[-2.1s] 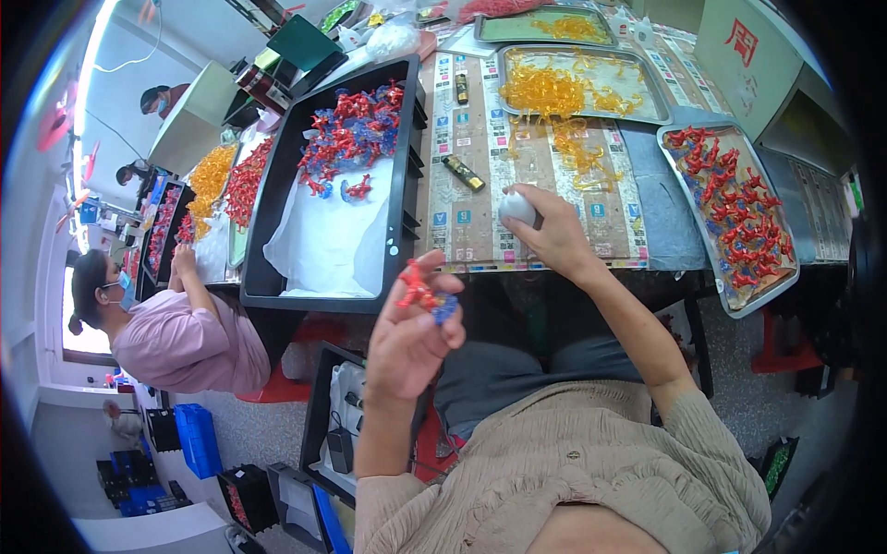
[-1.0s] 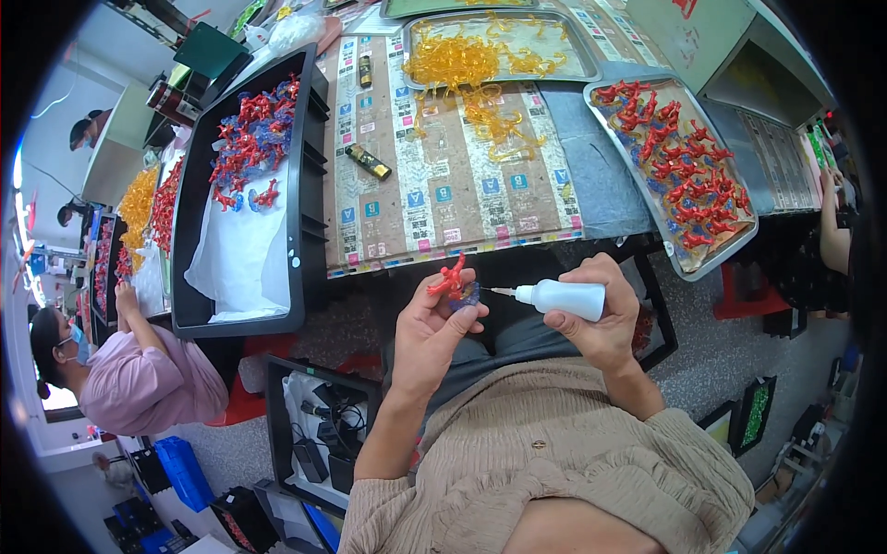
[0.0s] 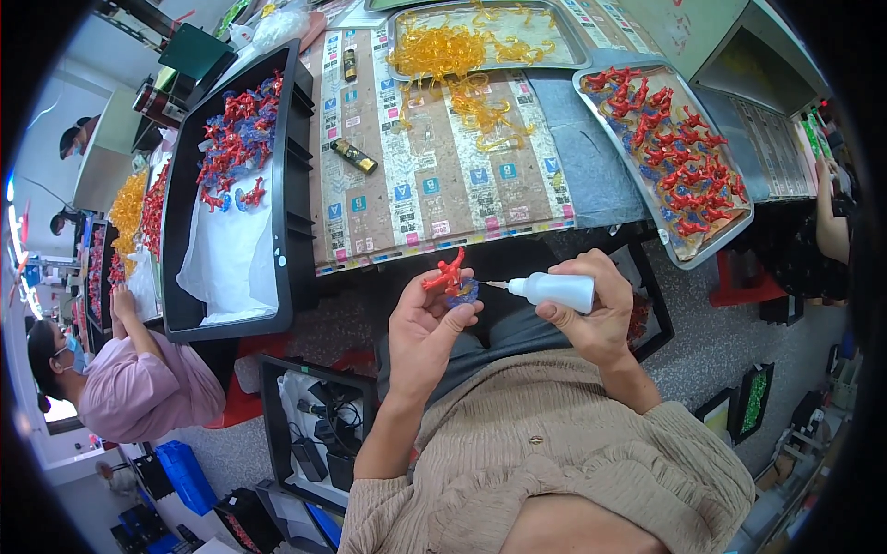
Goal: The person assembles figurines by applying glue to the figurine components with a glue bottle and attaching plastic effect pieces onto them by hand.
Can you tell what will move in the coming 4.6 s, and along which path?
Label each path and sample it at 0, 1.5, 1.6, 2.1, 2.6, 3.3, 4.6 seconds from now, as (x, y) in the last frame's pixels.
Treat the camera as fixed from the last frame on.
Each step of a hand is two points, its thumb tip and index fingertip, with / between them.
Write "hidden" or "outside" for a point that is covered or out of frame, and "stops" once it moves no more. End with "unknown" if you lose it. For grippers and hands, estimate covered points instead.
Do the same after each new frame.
white glue bottle: (556, 291) (551, 303) (551, 302) (557, 301) (553, 299) (459, 195) (440, 182)
red figurine with blue base: (453, 280) (470, 285) (470, 286) (465, 295) (467, 295) (439, 291) (474, 282)
left hand: (471, 305)/(451, 267) (477, 305)/(474, 286) (478, 306)/(475, 287) (482, 313)/(461, 298) (483, 316)/(462, 297) (436, 310)/(436, 295) (471, 314)/(475, 283)
right hand: (534, 310)/(555, 273) (530, 323)/(551, 285) (529, 324)/(551, 285) (535, 325)/(558, 283) (531, 318)/(552, 280) (454, 211)/(462, 172) (508, 300)/(502, 280)

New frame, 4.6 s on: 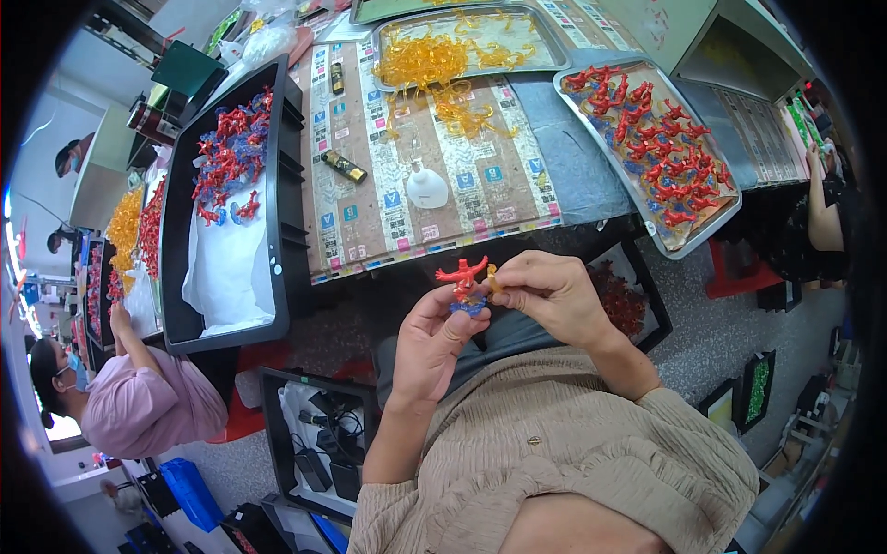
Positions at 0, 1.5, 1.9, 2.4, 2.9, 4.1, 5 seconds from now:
red figurine with blue base: (464, 284) (489, 291) (490, 290) (480, 288) (495, 256) (500, 246) (500, 307)
translucent yellow effect piece: (492, 280) (476, 301) (478, 300) (479, 296) (500, 265) (510, 258) (499, 322)
left hand: (463, 315)/(466, 285) (490, 321)/(489, 290) (497, 322)/(492, 293) (491, 304)/(474, 285) (501, 276)/(489, 274) (499, 268)/(496, 263) (504, 325)/(491, 308)
right hand: (499, 299)/(491, 280) (508, 306)/(509, 294) (507, 307)/(511, 297) (501, 300)/(505, 290) (507, 273)/(512, 272) (519, 253)/(525, 266) (513, 335)/(485, 307)

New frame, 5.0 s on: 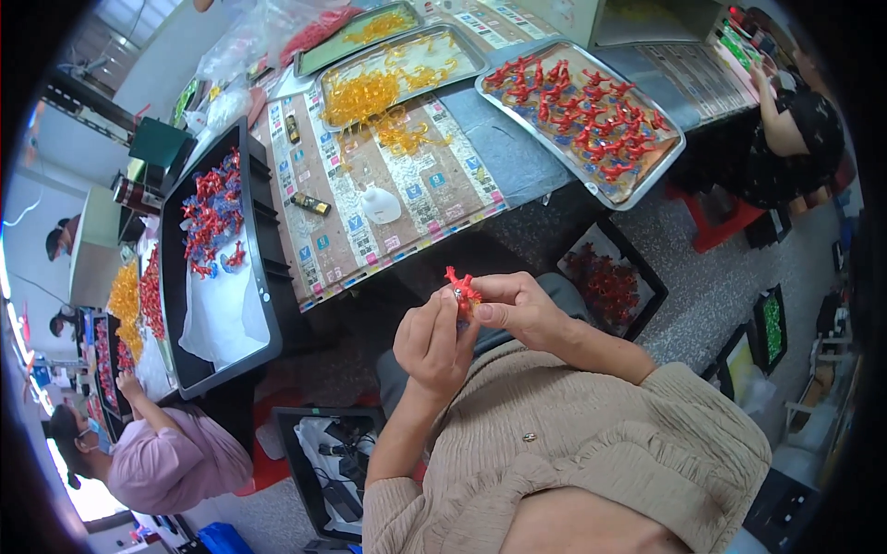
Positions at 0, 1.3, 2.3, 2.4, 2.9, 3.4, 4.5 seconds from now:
red figurine with blue base: (462, 291) (502, 272) (492, 165) (499, 169) (653, 87) (610, 82) (606, 75)
red figurine with blue base: (234, 258) (234, 258) (234, 258) (234, 258) (234, 258) (234, 258) (226, 283)
translucent yellow effect piece: (464, 305) (447, 281) (467, 235) (472, 237) hidden hidden hidden
left hand: (472, 309)/(452, 293) (452, 294)/(458, 270) (456, 242)/(475, 226) (464, 250)/(482, 230) (480, 286)/(493, 262) (327, 319)/(339, 294) (222, 292)/(221, 265)
right hand: (476, 312)/(449, 295) (489, 290)/(487, 290) (501, 204)/(499, 208) (505, 211)/(503, 206) (652, 112)/(653, 109) (618, 82)/(621, 84) (406, 228)/(397, 187)

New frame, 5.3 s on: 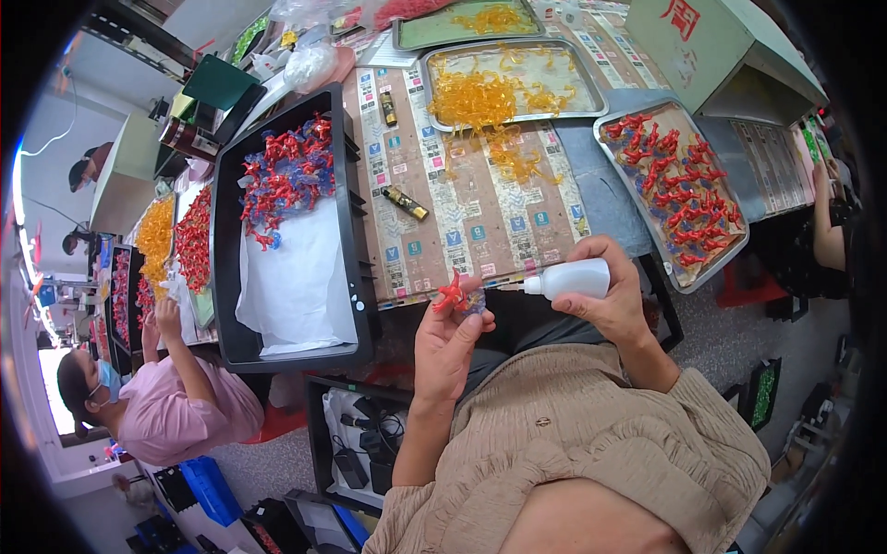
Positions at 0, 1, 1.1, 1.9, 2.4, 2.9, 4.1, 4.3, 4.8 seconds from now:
white glue bottle: (572, 280) (564, 292) (565, 292) (567, 296) (562, 299) (560, 302) (561, 290) (533, 263) (471, 234)
red figurine with blue base: (456, 296) (469, 298) (468, 298) (467, 295) (475, 295) (482, 299) (477, 308) (470, 309) (462, 305)
left hand: (477, 317)/(467, 282) (488, 320)/(470, 286) (488, 320)/(470, 286) (481, 317)/(471, 286) (480, 316)/(478, 294) (491, 321)/(484, 300) (495, 327)/(475, 306) (486, 329)/(467, 306) (455, 322)/(459, 304)
right hand: (556, 304)/(570, 266) (545, 312)/(560, 276) (545, 313)/(560, 277) (548, 317)/(563, 280) (542, 322)/(557, 282) (538, 323)/(554, 284) (540, 310)/(559, 274) (522, 276)/(532, 246) (480, 249)/(479, 219)

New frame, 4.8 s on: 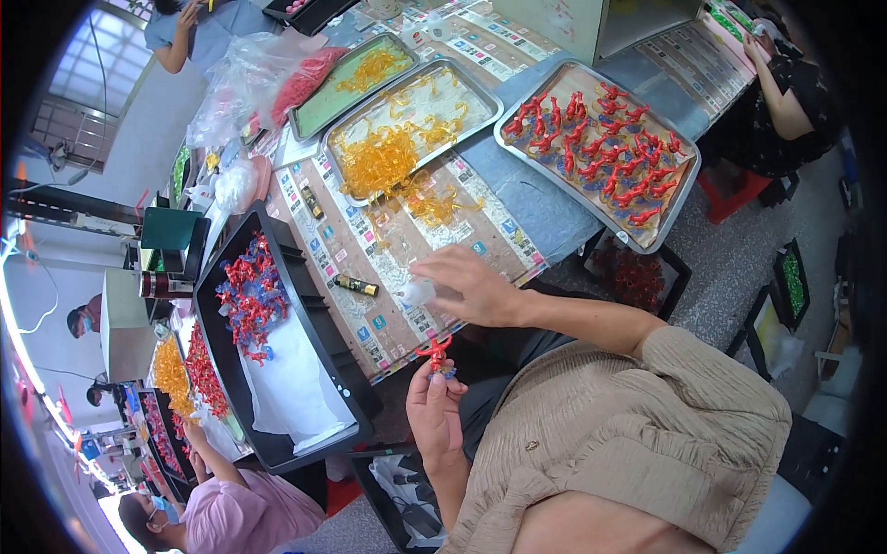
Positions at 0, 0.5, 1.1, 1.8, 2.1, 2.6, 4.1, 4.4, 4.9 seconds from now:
red figurine with blue base: (438, 356) (453, 344) (456, 337) (459, 334) (462, 334) (467, 334) (482, 333) stops
translucent yellow effect piece: hidden hidden (458, 341) (458, 348) (462, 342) (462, 347) (475, 351) stops
translucent yellow effect piece: hidden hidden (458, 341) (458, 348) (462, 342) (462, 347) (475, 351) stops
left hand: (436, 375)/(436, 357) (448, 365)/(452, 345) (462, 361)/(457, 337) (469, 357)/(466, 335) (470, 358)/(467, 337) (472, 358)/(474, 338) (497, 359)/(486, 335) (500, 360)/(486, 335) (492, 357)/(484, 331)
right hand: (431, 302)/(418, 278) (488, 200)/(486, 197) (483, 333)/(480, 327) (485, 339)/(483, 332) (488, 333)/(487, 326) (486, 336)/(486, 329) (498, 344)/(504, 335) stops

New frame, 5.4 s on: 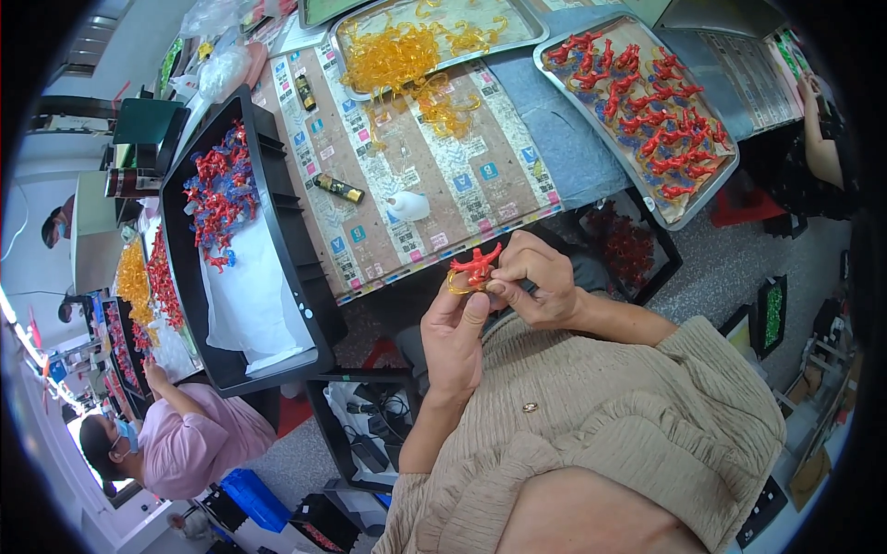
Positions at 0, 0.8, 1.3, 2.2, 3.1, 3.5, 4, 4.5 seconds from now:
red figurine with blue base: (477, 269) (482, 272) (488, 274) (532, 293) (520, 278) (517, 240) (509, 220) (513, 223)
translucent yellow effect piece: (464, 285) (468, 288) (475, 292) (517, 311) (507, 286) (522, 248) (516, 227) (523, 232)
translucent yellow effect piece: (464, 285) (468, 288) (475, 292) (517, 311) (507, 286) (522, 248) (516, 227) (523, 232)
left hand: (484, 297)/(485, 269) (487, 299)/(482, 270) (496, 304)/(491, 274) (536, 317)/(532, 295) (525, 294)/(515, 277) (521, 263)/(513, 235) (512, 236)/(507, 219) (511, 242)/(510, 229)
right hand: (492, 286)/(503, 279) (500, 288)/(511, 281) (508, 292)/(518, 285) (545, 311)/(557, 305) (553, 293)/(555, 282) (522, 264)/(526, 259) (525, 234)/(529, 232) (530, 235)/(532, 240)

